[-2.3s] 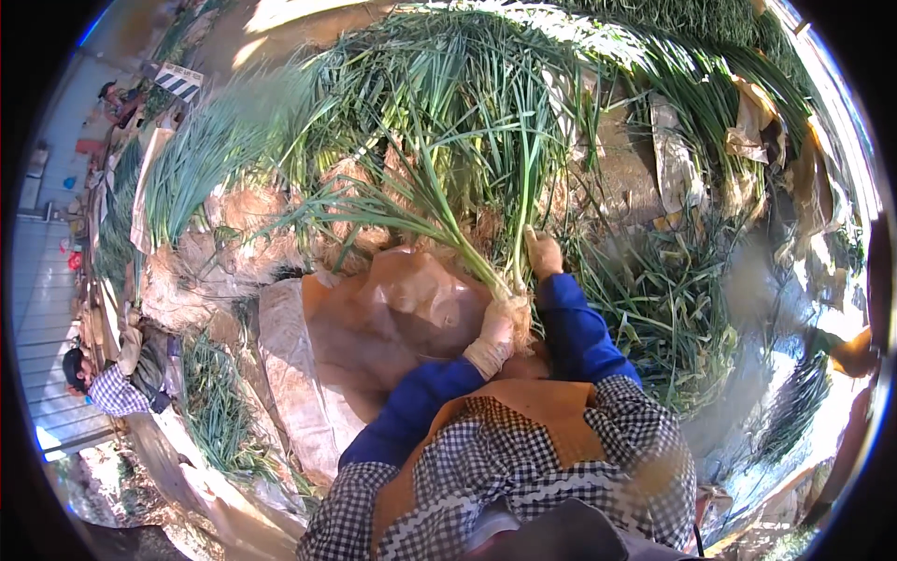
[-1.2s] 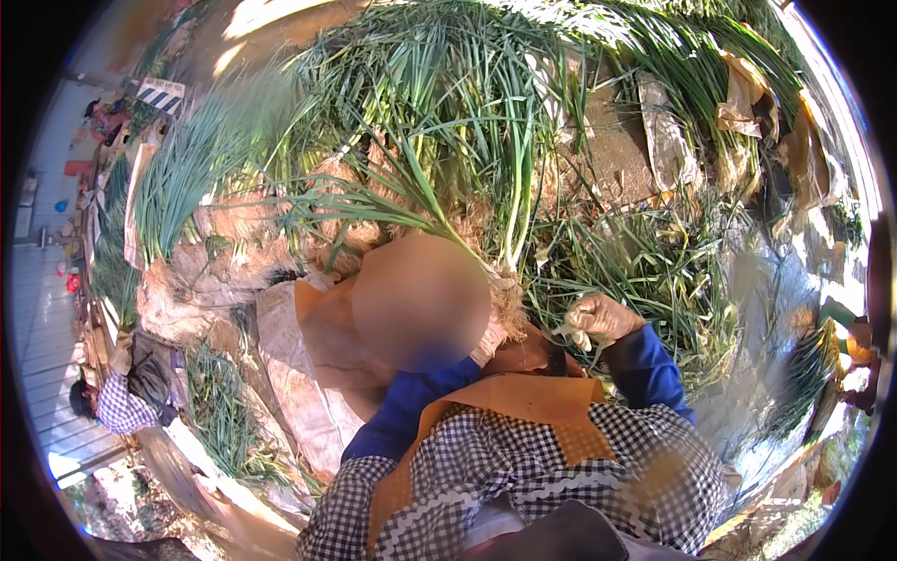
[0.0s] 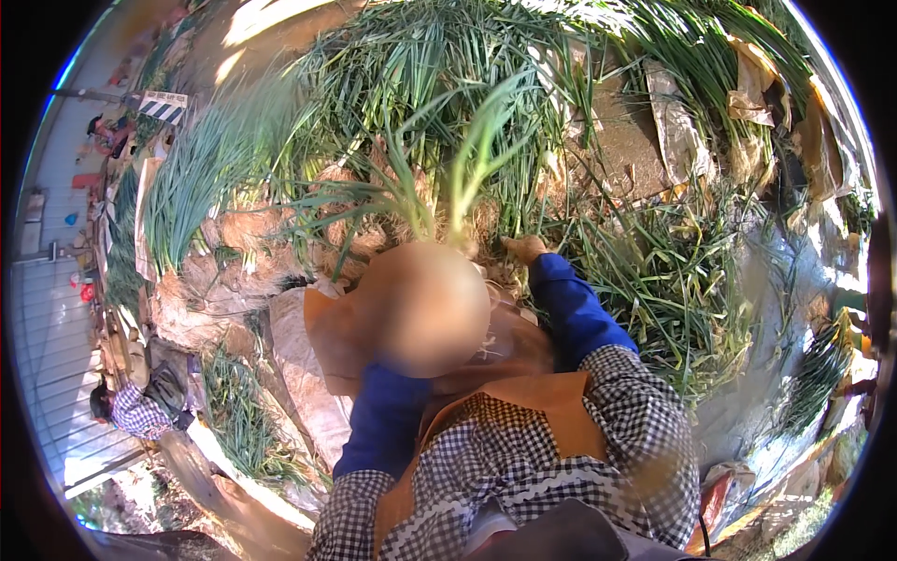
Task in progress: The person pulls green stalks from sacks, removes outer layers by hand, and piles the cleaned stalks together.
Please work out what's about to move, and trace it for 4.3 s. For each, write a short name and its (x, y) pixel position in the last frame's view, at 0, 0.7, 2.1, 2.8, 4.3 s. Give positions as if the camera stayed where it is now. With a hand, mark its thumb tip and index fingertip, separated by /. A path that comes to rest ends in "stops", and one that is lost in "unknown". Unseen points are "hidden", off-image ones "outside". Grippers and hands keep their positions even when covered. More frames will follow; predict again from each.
bunch of green onions: (435, 210) (434, 237) (454, 244) (457, 252) (414, 232)
left hand: (449, 271)/(469, 256) (522, 292)/(525, 279) (515, 287)/(526, 287) (531, 292)/(544, 294) (459, 287)/(473, 279)
right hand: (504, 255)/(509, 244) (552, 244)/(550, 247) (529, 302)/(544, 301) (555, 306)/(571, 308) (492, 240)/(508, 226)

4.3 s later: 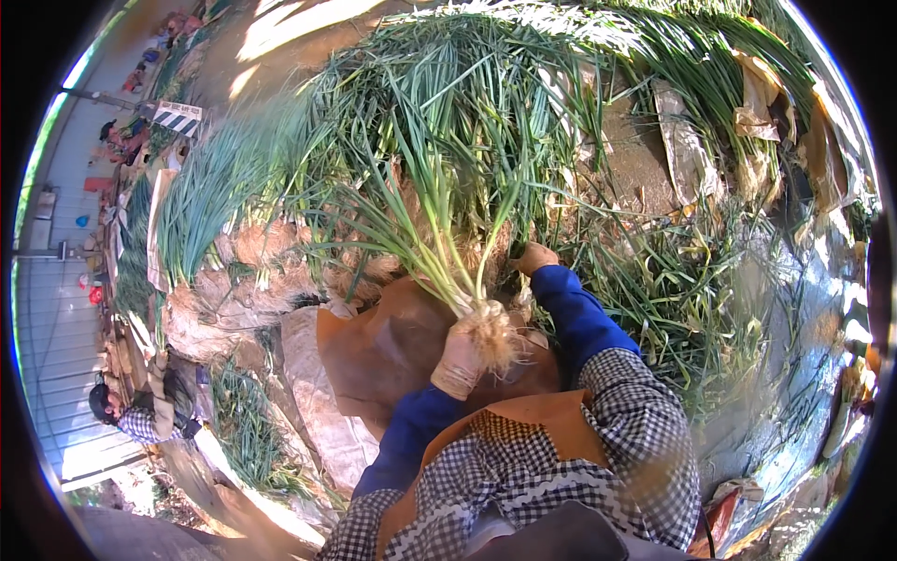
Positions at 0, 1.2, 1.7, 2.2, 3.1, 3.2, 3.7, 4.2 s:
bunch of green onions: (435, 252) (457, 267) (457, 267) (466, 261) (462, 266) (476, 266) (457, 285) (485, 269)
left hand: (478, 309)/(491, 302) (535, 313)/(544, 311) (545, 318)/(552, 318) (532, 310)/(543, 311) (508, 343)/(538, 339) (524, 374)/(546, 375) (485, 384)/(499, 375) (543, 323)/(551, 320)
right hand: (510, 262)/(526, 248) (594, 285)/(598, 303) (528, 253)/(539, 256) (604, 260)/(613, 256) (578, 242)/(577, 239) (578, 236)/(582, 235) (604, 254)/(600, 251) (543, 318)/(545, 325)

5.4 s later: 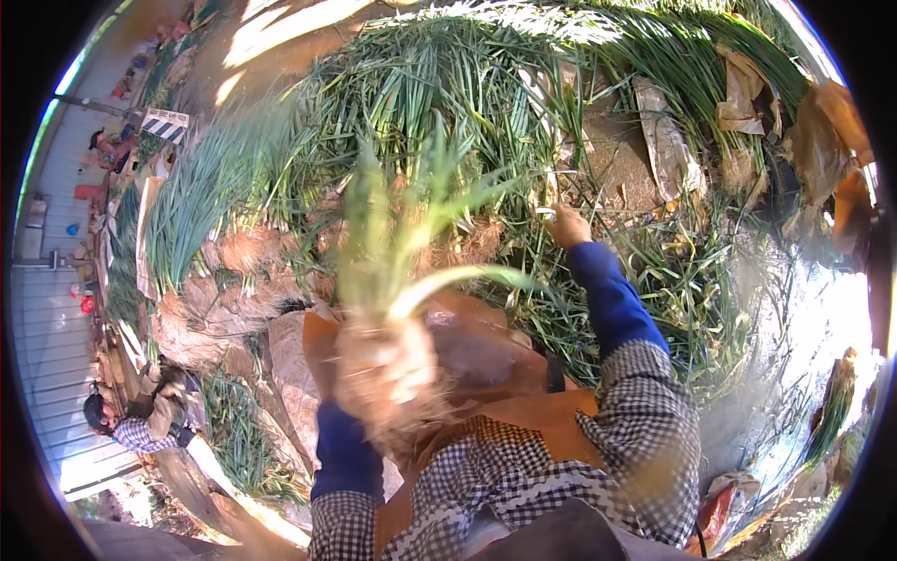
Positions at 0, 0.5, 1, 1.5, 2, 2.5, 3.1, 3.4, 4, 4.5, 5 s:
bunch of green onions: (378, 266) (157, 206) (345, 249) (433, 254) (443, 249) (445, 243) (446, 247) (441, 244) (434, 250) (422, 244) (427, 238)
left hand: (431, 349)/(447, 350) (154, 263)/(162, 283) (406, 266)/(412, 257) (518, 297)/(517, 289) (506, 294)/(509, 288) (499, 299)/(505, 289) (491, 302)/(501, 302) (496, 300)/(504, 297) (470, 294)/(490, 284) (479, 296)/(495, 288) (481, 293)/(495, 283)
right hand: (544, 221)/(554, 204) (606, 363)/(597, 358) (483, 229)/(486, 226) (519, 247)/(533, 243) (568, 287)/(561, 295) (507, 249)/(497, 246) (519, 258)/(507, 256) (503, 237)/(506, 242) (509, 242)/(508, 237) (514, 307)/(516, 303) (475, 246)/(483, 242)

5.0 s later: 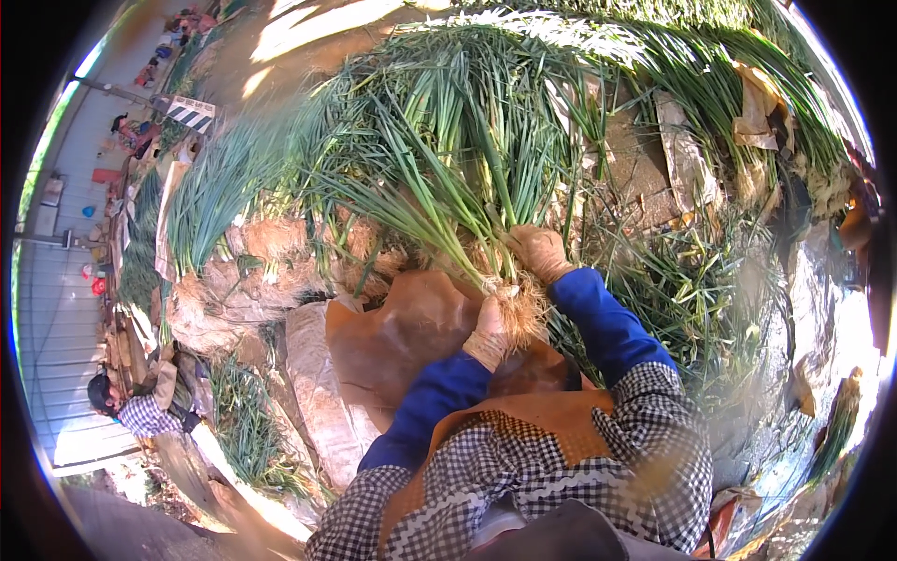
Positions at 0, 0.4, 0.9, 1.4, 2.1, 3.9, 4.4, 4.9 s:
left hand: (509, 288)/(523, 279) (515, 287)/(527, 284) (509, 286)/(523, 277) (510, 282)/(522, 274) (504, 286)/(514, 274) (498, 292)/(511, 287) (490, 286)/(509, 278) (496, 275)/(508, 276)
right hand: (506, 242)/(513, 239) (508, 247)/(516, 243) (534, 249)/(535, 244) (569, 281)/(571, 269) (587, 332)/(586, 340) (523, 242)/(532, 241) (611, 268)/(610, 265) (577, 352)/(569, 342)

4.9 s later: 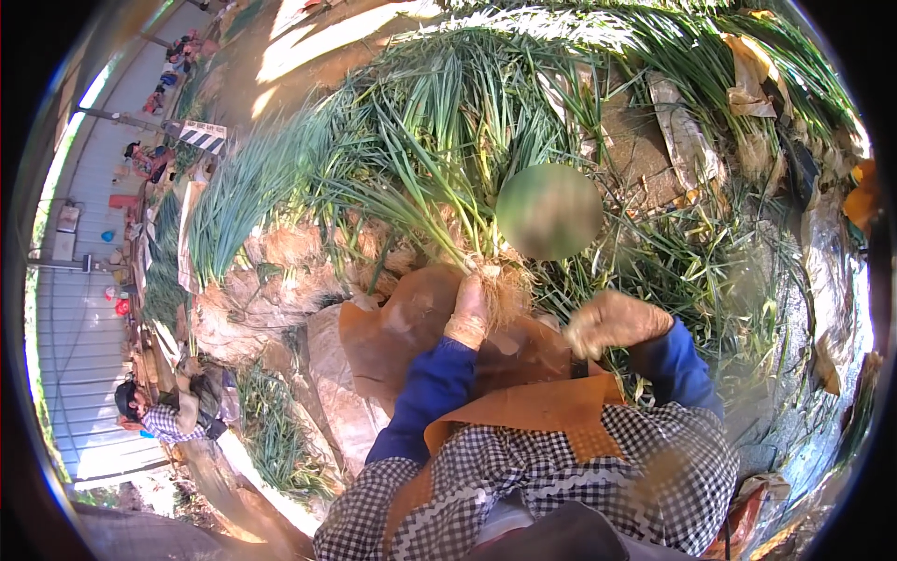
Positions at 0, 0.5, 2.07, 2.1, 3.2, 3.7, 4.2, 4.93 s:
bunch of green onions: (448, 222) (486, 229) (364, 274) (373, 266) (381, 262) (388, 265) (387, 264) (177, 442)
left hand: (493, 264)/(505, 263) (508, 275)/(514, 267) (341, 322)/(356, 302) (343, 323)/(360, 303) (371, 321)/(386, 299) (393, 322)/(409, 303) (398, 319)/(413, 300) (155, 516)/(148, 498)
right hand: (570, 328)/(565, 320) (537, 272)/(536, 273) (482, 304)/(476, 302) (482, 279)/(480, 265) (468, 251)/(470, 248) (455, 300)/(441, 284) (525, 366)/(514, 375) (491, 268)/(487, 260)

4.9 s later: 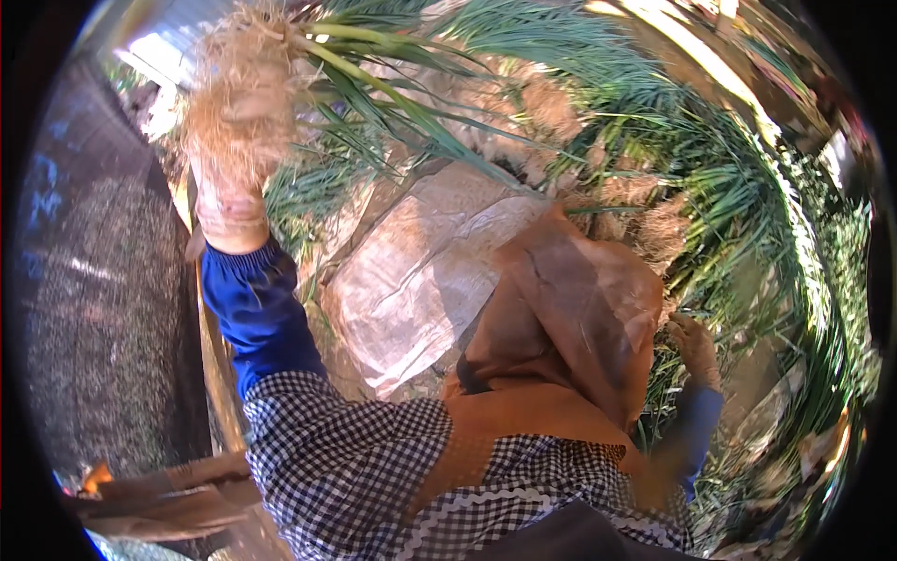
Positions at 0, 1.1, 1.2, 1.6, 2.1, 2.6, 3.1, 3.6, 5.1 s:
bunch of green onions: (357, 63) (416, 294) (423, 285) (410, 268) stops
small bunch of green onions: hidden hidden hidden (699, 260) (714, 318) (703, 323) (705, 328) (688, 316) (674, 291)
left hand: (207, 75)/(234, 52) (448, 333)/(448, 319) (426, 304)/(415, 293) (585, 204)/(590, 193) (682, 335)/(688, 334) (658, 346)/(662, 335) (674, 358)/(674, 354) (662, 335)/(667, 337) (652, 339)/(651, 338)
right hand: (674, 325)/(675, 317) (698, 348)/(698, 342) (697, 295)/(697, 288) (691, 269)/(689, 266) (690, 335)/(680, 331) (695, 324)/(692, 338) (697, 329)/(703, 340) (691, 384)/(687, 386) (686, 294)/(682, 300)

